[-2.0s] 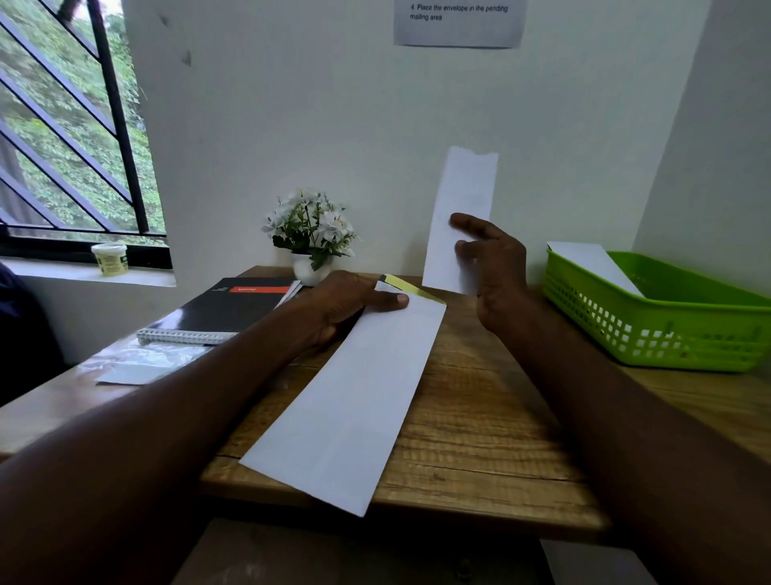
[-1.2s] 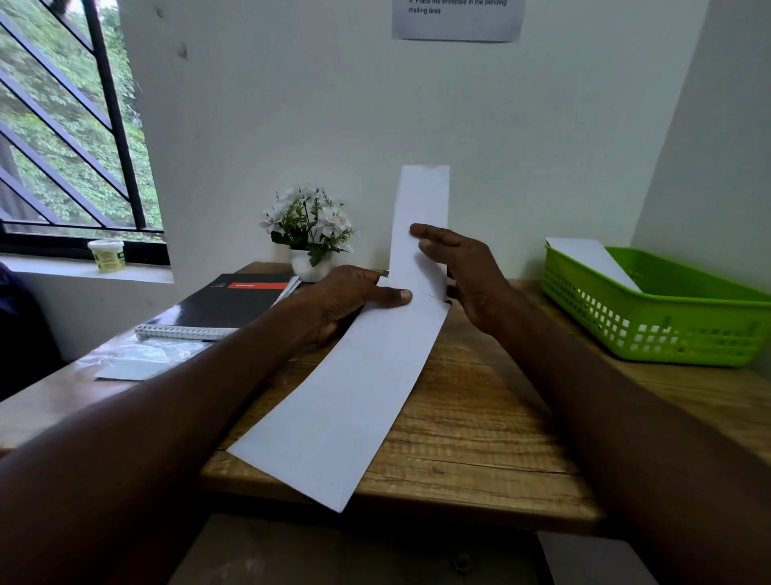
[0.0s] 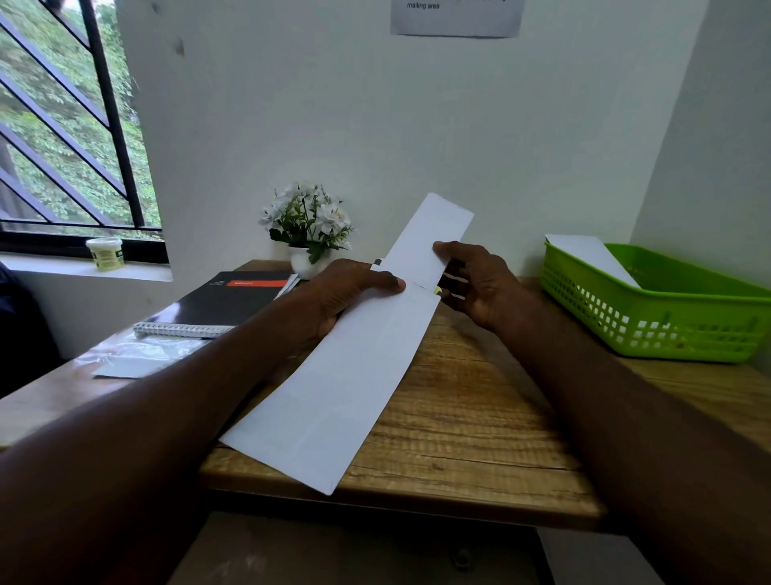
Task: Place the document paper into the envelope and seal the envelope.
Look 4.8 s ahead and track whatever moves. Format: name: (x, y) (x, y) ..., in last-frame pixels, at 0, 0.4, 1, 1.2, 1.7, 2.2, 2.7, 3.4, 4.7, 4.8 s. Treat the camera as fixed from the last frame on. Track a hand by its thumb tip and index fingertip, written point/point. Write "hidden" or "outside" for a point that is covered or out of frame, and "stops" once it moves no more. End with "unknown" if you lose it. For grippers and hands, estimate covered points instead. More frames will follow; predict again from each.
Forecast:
folded white document paper: (423, 247) (422, 251) (409, 272) (409, 273) (399, 285) (403, 270) (402, 271) (402, 267) (408, 274) (408, 273)
right hand: (432, 249)/(437, 256) (435, 249)/(440, 253) (425, 260)/(432, 263) (433, 254)/(439, 258) (429, 259)/(435, 263) (424, 266)/(428, 269) (420, 276)/(421, 277) (417, 276)/(412, 273) (419, 277)/(418, 276) (420, 282)/(422, 271)

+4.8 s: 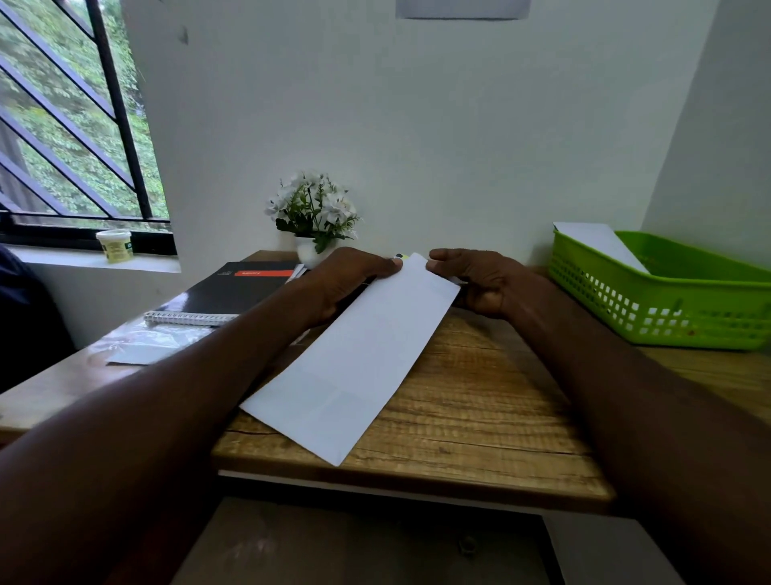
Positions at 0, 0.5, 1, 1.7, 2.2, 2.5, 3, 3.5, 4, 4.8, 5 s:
long white envelope: (361, 356) (356, 352) (355, 355) (357, 356) (358, 350) (358, 351) (361, 350) (371, 341) (378, 349) (384, 357) (377, 358)
left hand: (401, 267)/(399, 280) (397, 260)/(397, 272) (397, 262)/(398, 274) (399, 264)/(397, 276) (394, 261)/(390, 274) (395, 260)/(389, 272) (401, 253)/(396, 270) (385, 251)/(376, 263) (392, 252)/(396, 258) (390, 234)/(391, 260) (393, 257)/(391, 261)
right hand: (426, 270)/(428, 259) (425, 272)/(420, 266) (428, 277)/(419, 269) (430, 280)/(428, 266) (430, 258)/(424, 263) (421, 242)/(416, 269) (438, 216)/(420, 272) (418, 259)/(417, 249) (422, 257)/(413, 259) (410, 262)/(409, 247) (406, 263)/(406, 249)

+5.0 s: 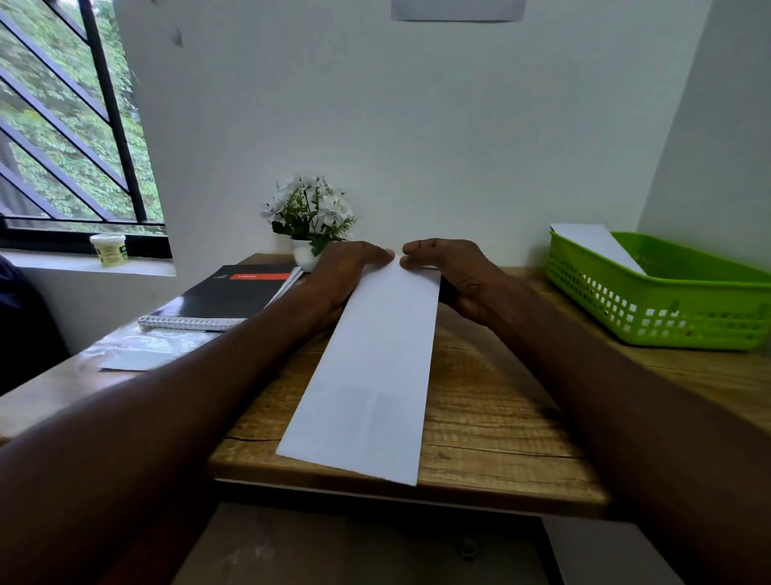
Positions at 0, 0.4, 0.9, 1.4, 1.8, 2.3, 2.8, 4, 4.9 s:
long white envelope: (375, 362) (391, 353) (405, 355) (413, 353) (405, 346) (402, 346) (418, 343) (430, 328) (398, 352)
left hand: (389, 259)/(388, 264) (379, 255)/(374, 260) (391, 252)/(392, 258) (395, 232)/(392, 253) (384, 249)/(384, 254) (386, 248)/(384, 251) (375, 224)/(378, 242) (365, 248)/(359, 251) (268, 375)/(302, 362)
right hand: (403, 266)/(403, 252) (445, 242)/(444, 241) (410, 256)/(418, 231) (413, 251)/(416, 230) (422, 255)/(425, 238) (408, 238)/(412, 238) (419, 248)/(420, 230) (380, 279)/(382, 281) (461, 443)/(427, 398)

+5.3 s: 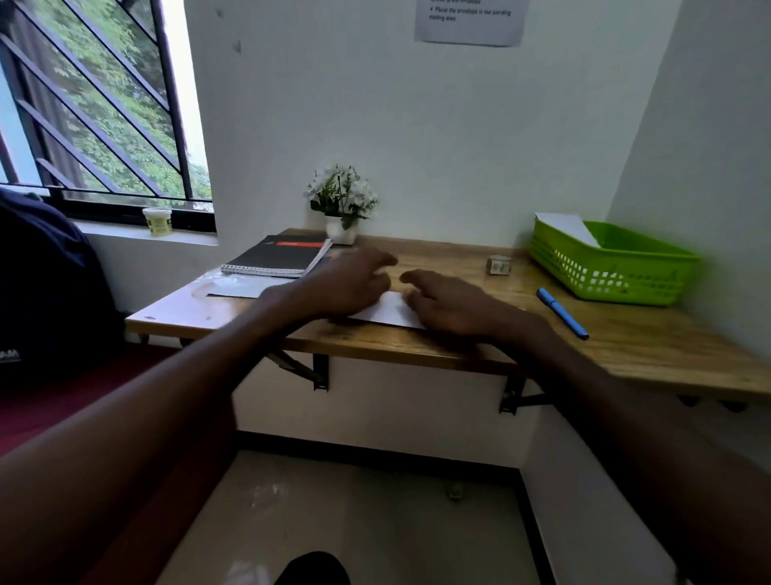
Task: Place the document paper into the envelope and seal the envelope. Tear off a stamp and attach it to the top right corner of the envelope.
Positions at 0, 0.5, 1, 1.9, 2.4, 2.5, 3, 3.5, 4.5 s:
long white envelope: (392, 310) (428, 307) stops
small strip of stamps: (499, 267) (499, 267) (499, 267) (499, 267) (499, 267) (499, 267) (497, 264) (474, 248) (501, 267)
left hand: (382, 277)/(392, 269) (390, 299)/(386, 278) (396, 299)/(399, 276) (403, 286)/(403, 286) (432, 255)/(428, 252) (447, 243)/(442, 245) (451, 245)/(455, 247) (471, 244)/(466, 240) (459, 247)/(454, 254)
right hand: (405, 291)/(401, 281) (447, 307)/(446, 289) (402, 300)/(401, 280) (461, 296)/(460, 295) (501, 253)/(490, 241) (504, 253)/(491, 240) (501, 265)/(501, 261) (469, 251)/(474, 253) (502, 257)/(505, 248)

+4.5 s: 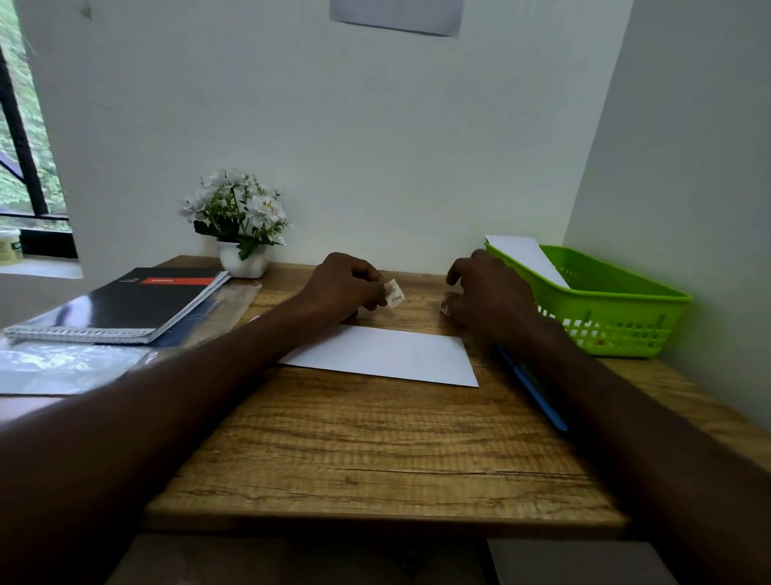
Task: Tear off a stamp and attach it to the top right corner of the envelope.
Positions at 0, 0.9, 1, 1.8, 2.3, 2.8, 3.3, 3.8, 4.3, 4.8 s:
single postage stamp: (393, 293) (396, 266) (401, 266) (405, 269) (402, 269) (399, 267) (398, 263) (399, 259) (401, 265) (401, 268)
left hand: (391, 284)/(385, 292) (397, 261)/(393, 266) (402, 263)/(397, 265) (405, 260)/(391, 266) (402, 264)/(399, 267) (400, 264)/(392, 269) (390, 255)/(391, 258) (397, 259)/(391, 260) (404, 266)/(382, 263) (402, 263)/(399, 264)
right hand: (447, 295)/(450, 283) (397, 259)/(402, 265) (400, 260)/(405, 266) (407, 261)/(408, 268) (402, 263)/(407, 270) (399, 261)/(408, 266) (418, 240)/(420, 263) (406, 254)/(408, 256) (404, 260)/(408, 263) (403, 262)/(407, 267)

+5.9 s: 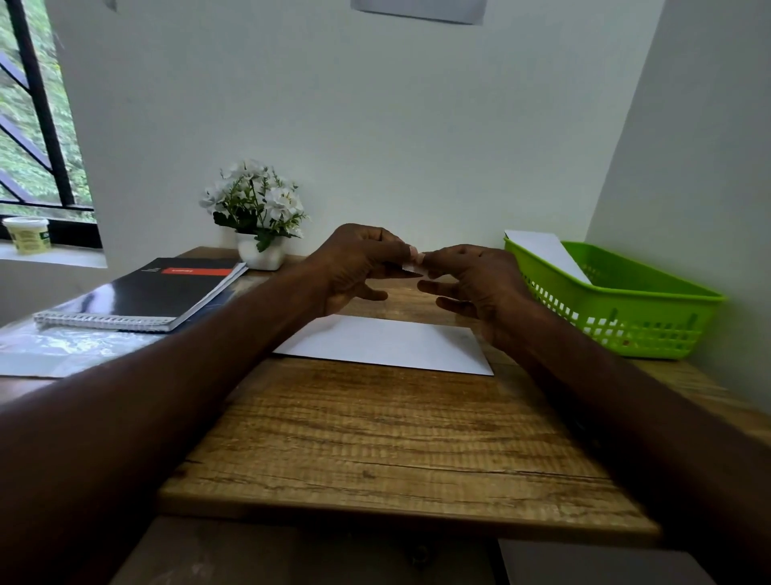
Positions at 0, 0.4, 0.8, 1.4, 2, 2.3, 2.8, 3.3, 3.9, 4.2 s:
single postage stamp: (413, 262) (414, 247) (416, 253) (422, 254) (412, 269) (416, 276) (433, 274) (444, 297) (451, 325) (450, 326)
left hand: (415, 258)/(407, 257) (410, 245)/(405, 247) (417, 255)/(407, 254) (419, 256)/(412, 265) (405, 269)/(398, 274) (416, 281)/(409, 282) (397, 257)/(386, 289) (417, 335)/(432, 323) (415, 334)/(439, 314) (416, 334)/(435, 321)
right hand: (419, 261)/(426, 263) (430, 230)/(425, 251) (423, 256)/(425, 260) (424, 253)/(428, 266) (417, 249)/(426, 238) (414, 279)/(418, 270) (435, 271)/(433, 272) (444, 296)/(443, 289) (443, 325)/(455, 321) (448, 327)/(458, 321)

